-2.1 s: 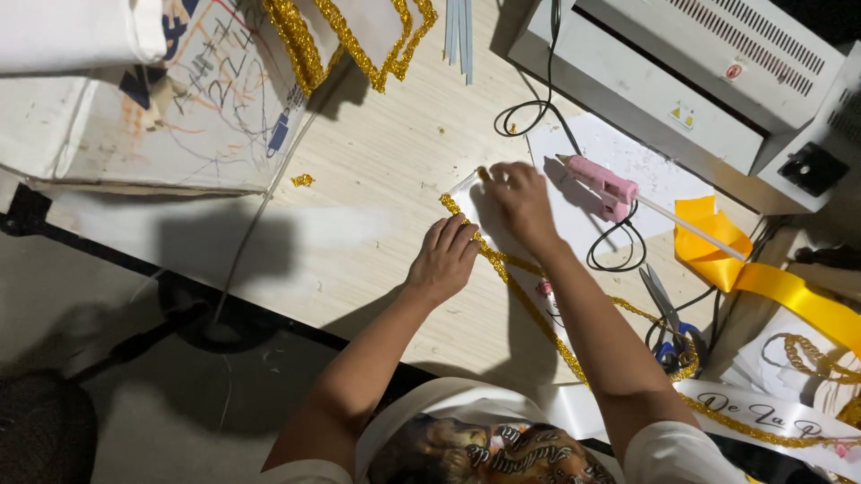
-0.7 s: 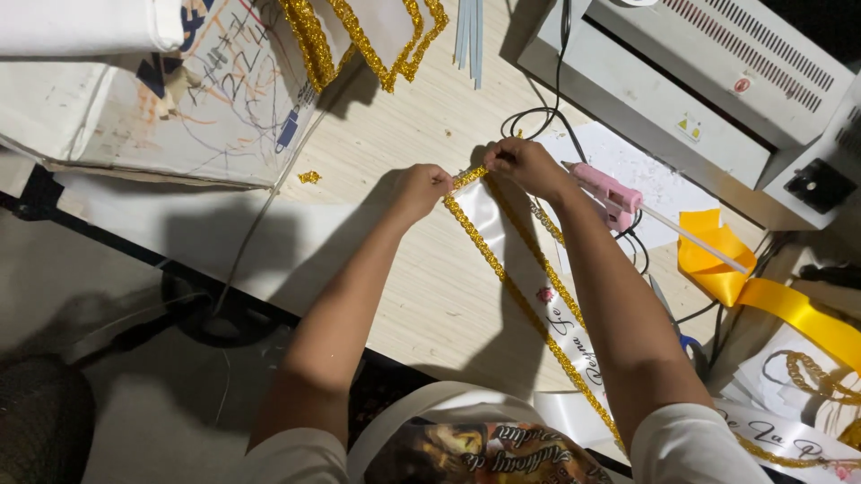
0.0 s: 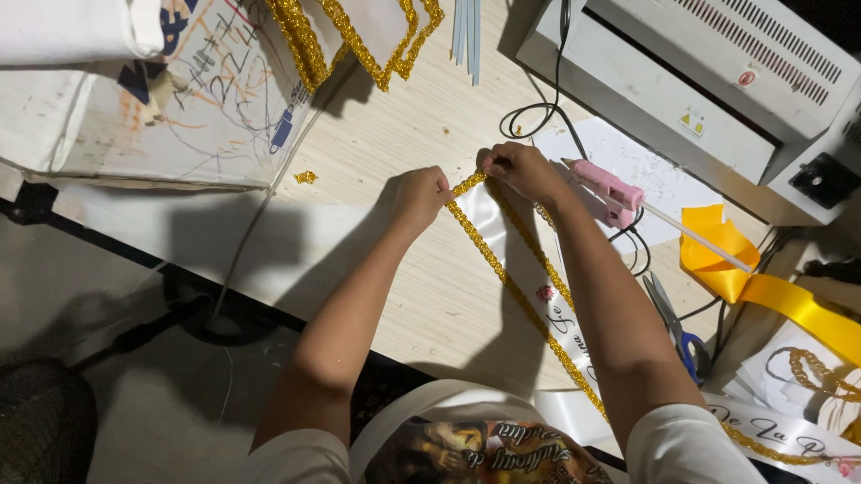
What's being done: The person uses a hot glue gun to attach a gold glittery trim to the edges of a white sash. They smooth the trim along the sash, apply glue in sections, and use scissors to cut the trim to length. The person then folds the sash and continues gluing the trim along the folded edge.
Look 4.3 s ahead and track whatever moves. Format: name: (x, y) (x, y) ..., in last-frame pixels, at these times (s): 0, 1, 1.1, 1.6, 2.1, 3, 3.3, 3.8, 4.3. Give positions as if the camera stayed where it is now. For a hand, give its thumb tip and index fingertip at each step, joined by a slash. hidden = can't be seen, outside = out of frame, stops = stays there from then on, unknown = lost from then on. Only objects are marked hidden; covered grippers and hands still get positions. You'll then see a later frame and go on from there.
white sash with gold edging: (554, 309) (556, 312) (556, 312) (544, 310) (541, 311) (536, 307) (539, 311) (551, 317) (547, 318)
gold glittery trim strand: (545, 215) (465, 189) (465, 189) (597, 268) stops
left hand: (453, 194)/(443, 191) (444, 216)/(449, 203) (445, 215)/(451, 203) (446, 215)/(451, 203) (446, 210)/(446, 203) (450, 219)/(455, 210) (447, 212)/(453, 204) stops
right hand: (487, 169)/(487, 168) (484, 175)/(490, 167) (483, 173)/(490, 158) (492, 200)/(482, 173) (486, 200)/(480, 178) (465, 218)/(462, 194) (467, 216)/(461, 194) (491, 195)/(486, 185) (493, 184)/(487, 175)

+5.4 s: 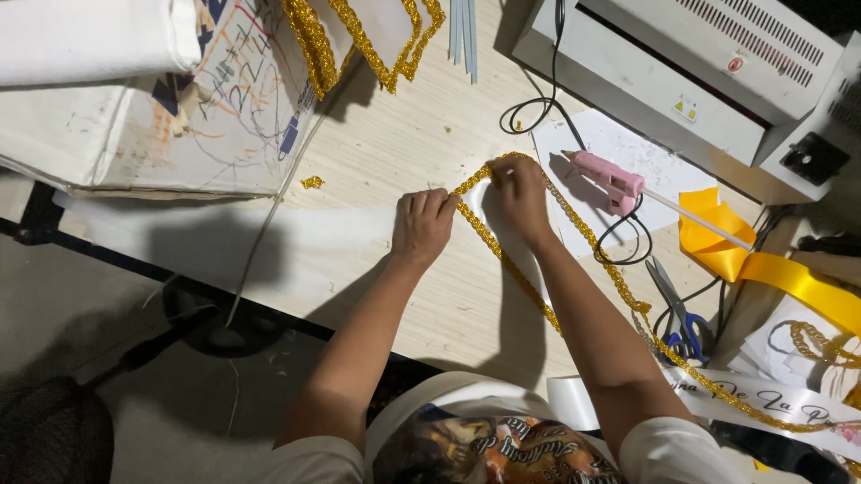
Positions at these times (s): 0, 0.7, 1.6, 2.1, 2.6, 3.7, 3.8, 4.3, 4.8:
white sash with gold edging: (545, 297) (543, 296) (556, 282) (560, 280) (559, 279) (537, 286) (538, 287) (536, 290) (537, 304)
gold glittery trim strand: (599, 251) (600, 251) (599, 250) (599, 250) (599, 249) (601, 253) (602, 255) (602, 267) (605, 280)
left hand: (450, 203)/(455, 196) (449, 203)/(453, 195) (449, 203)/(454, 194) (451, 204)/(455, 194) (451, 203)/(455, 194) (452, 203)/(455, 196) (449, 205)/(455, 196) (441, 202)/(433, 201) (484, 187)/(472, 164)
right hand: (497, 182)/(489, 173) (484, 194)/(475, 182) (488, 197)/(486, 182) (470, 205)/(473, 183) (482, 200)/(480, 180) (483, 206)/(483, 192) (484, 202)/(485, 190) (493, 181)/(490, 179) (496, 209)/(493, 189)

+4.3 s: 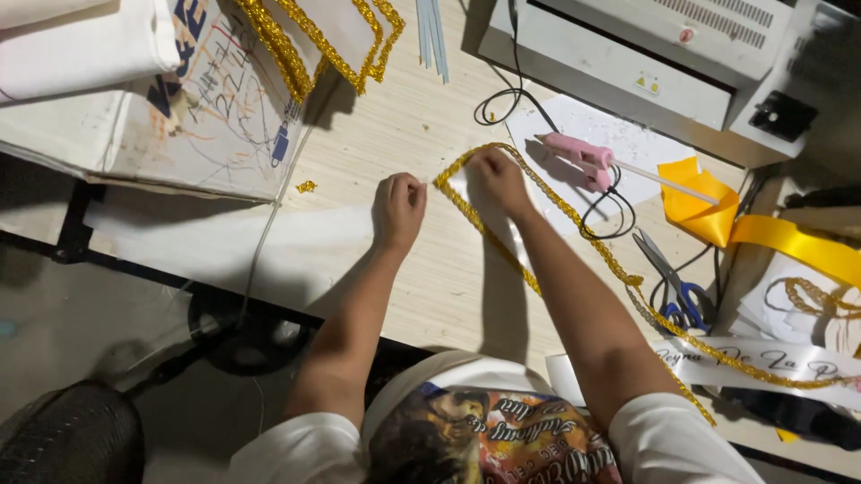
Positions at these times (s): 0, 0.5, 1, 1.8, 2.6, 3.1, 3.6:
white sash with gold edging: (529, 266) (528, 277) (539, 293) (532, 294) (561, 301) (583, 322) (583, 321)
gold glittery trim strand: (591, 237) (591, 247) (585, 243) (581, 245) (612, 273) stops
blue-handled scissors: (673, 281) (673, 281) (673, 281) (673, 281) (673, 281) (657, 295) (659, 291)
left hand: (423, 185)/(416, 185) (464, 168)/(452, 149) (461, 197)/(462, 179) (445, 197)/(444, 201) (479, 193)/(484, 182) (492, 197)/(511, 176) (486, 195)/(505, 171)
right hand: (476, 165)/(473, 163) (478, 189)/(474, 170) (479, 180)/(476, 187) (480, 171)/(485, 187) (542, 198)/(542, 197) (659, 313)/(670, 302) (653, 327)/(671, 307)

